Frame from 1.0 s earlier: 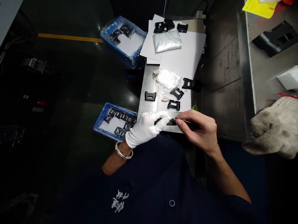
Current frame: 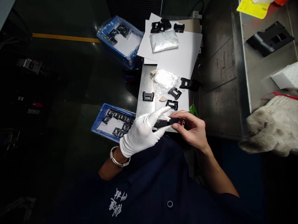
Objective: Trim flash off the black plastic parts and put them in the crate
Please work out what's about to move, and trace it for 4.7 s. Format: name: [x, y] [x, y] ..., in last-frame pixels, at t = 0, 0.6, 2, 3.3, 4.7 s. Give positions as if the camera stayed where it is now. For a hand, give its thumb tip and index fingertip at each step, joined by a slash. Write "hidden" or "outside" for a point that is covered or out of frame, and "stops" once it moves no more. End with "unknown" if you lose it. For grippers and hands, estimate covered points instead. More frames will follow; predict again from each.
metal tweezers: [183, 124] [197, 126] [187, 124] [201, 126] [202, 128]
left hand: [169, 127]/[170, 106] [166, 127]/[172, 106] [167, 122]/[167, 106] [174, 128]/[172, 114] [171, 127]/[179, 117]
right hand: [171, 125]/[171, 118] [178, 125]/[180, 126] [175, 125]/[178, 121] [182, 127]/[181, 126] [176, 128]/[179, 129]

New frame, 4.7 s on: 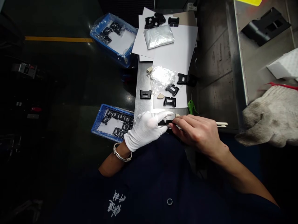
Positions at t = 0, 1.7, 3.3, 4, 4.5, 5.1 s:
black plastic part: [165, 123] [164, 123] [139, 99] [133, 92] [140, 93] [142, 97]
metal tweezers: [198, 123] [197, 117] hidden [173, 99] [164, 106] [167, 100]
left hand: [167, 124]/[174, 113] [171, 126]/[171, 106] [142, 105]/[141, 109] [140, 99]/[139, 101] [150, 106]/[144, 109] [151, 111]/[148, 115]
right hand: [172, 124]/[175, 126] [176, 117]/[177, 115] unknown

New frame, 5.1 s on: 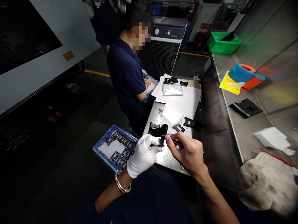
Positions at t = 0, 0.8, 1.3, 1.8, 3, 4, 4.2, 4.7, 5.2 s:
black plastic part: [158, 134] [165, 136] [146, 132] [151, 135] [156, 141] [153, 140] [157, 147] [173, 146] [174, 150]
metal tweezers: [176, 141] [179, 136] [169, 139] [163, 149] [178, 139] [176, 145] [170, 157] [194, 152] [197, 155]
left hand: [162, 146]/[160, 148] [163, 146]/[159, 140] [155, 140]/[150, 120] [163, 145]/[151, 122] [162, 150]/[158, 127] [165, 144]/[160, 133] [155, 131]/[154, 138] [165, 137]/[166, 144] [171, 144]/[170, 146]
right hand: [167, 138]/[173, 142] [169, 134]/[168, 130] [167, 140]/[164, 139] [158, 147]/[159, 149] [171, 135]/[171, 137] [170, 144]/[168, 146] [161, 156]/[160, 151] [184, 150]/[181, 146] [185, 154]/[182, 151]

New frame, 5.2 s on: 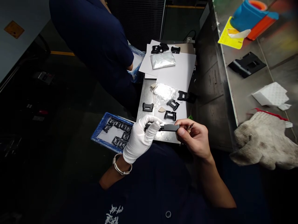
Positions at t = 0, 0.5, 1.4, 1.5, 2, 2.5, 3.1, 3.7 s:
black plastic part: [165, 128] [163, 127] [153, 129] [152, 129] [149, 130] [145, 131] [140, 139] [145, 138]
metal tweezers: [189, 128] [188, 128] [172, 127] [170, 127] [166, 131] stops
green air blow gun: [185, 126] [185, 126] [185, 126] [185, 126] [189, 122] [177, 143] [172, 145] [183, 132]
left hand: [160, 122]/[160, 124] [165, 131]/[163, 126] [154, 131]/[152, 131] [152, 132]/[149, 132] [152, 130]/[151, 130] [147, 132]/[146, 135] [142, 143]/[139, 143] [149, 137]/[146, 142]
right hand: [177, 129]/[174, 127] [176, 128]/[173, 126] [166, 126]/[167, 127] [167, 127]/[168, 126] [186, 126]/[190, 124] [173, 147]/[178, 150] [168, 148]/[174, 151] [178, 135]/[182, 137]

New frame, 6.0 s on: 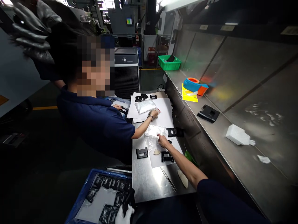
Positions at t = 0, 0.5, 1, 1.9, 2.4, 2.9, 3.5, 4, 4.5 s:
black plastic part: hidden [139, 180] [153, 167] [144, 167] [151, 168] [159, 182] [151, 180] [159, 178] [168, 175]
small clear plastic bag: [155, 134] [161, 165] [168, 177] [161, 178] [166, 181] [174, 212] [206, 186] [188, 186] [182, 183]
right hand: [156, 138]/[157, 137] [158, 154]/[157, 151] [167, 170]/[162, 164] [166, 186]/[164, 187] [161, 184]/[163, 165] [166, 186]/[168, 190] [204, 189]/[207, 189] [192, 188]/[201, 199] [179, 175]/[182, 180]

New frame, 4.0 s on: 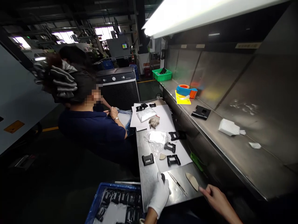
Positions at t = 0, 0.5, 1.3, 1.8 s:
black plastic part: [166, 178] [173, 172] [181, 178] [184, 183]
small clear plastic bag: [196, 184] [187, 177] [185, 177] [185, 180]
right hand: [199, 185]/[210, 196] [183, 169]/[187, 175] [190, 181]/[196, 185] [192, 180]/[199, 186]

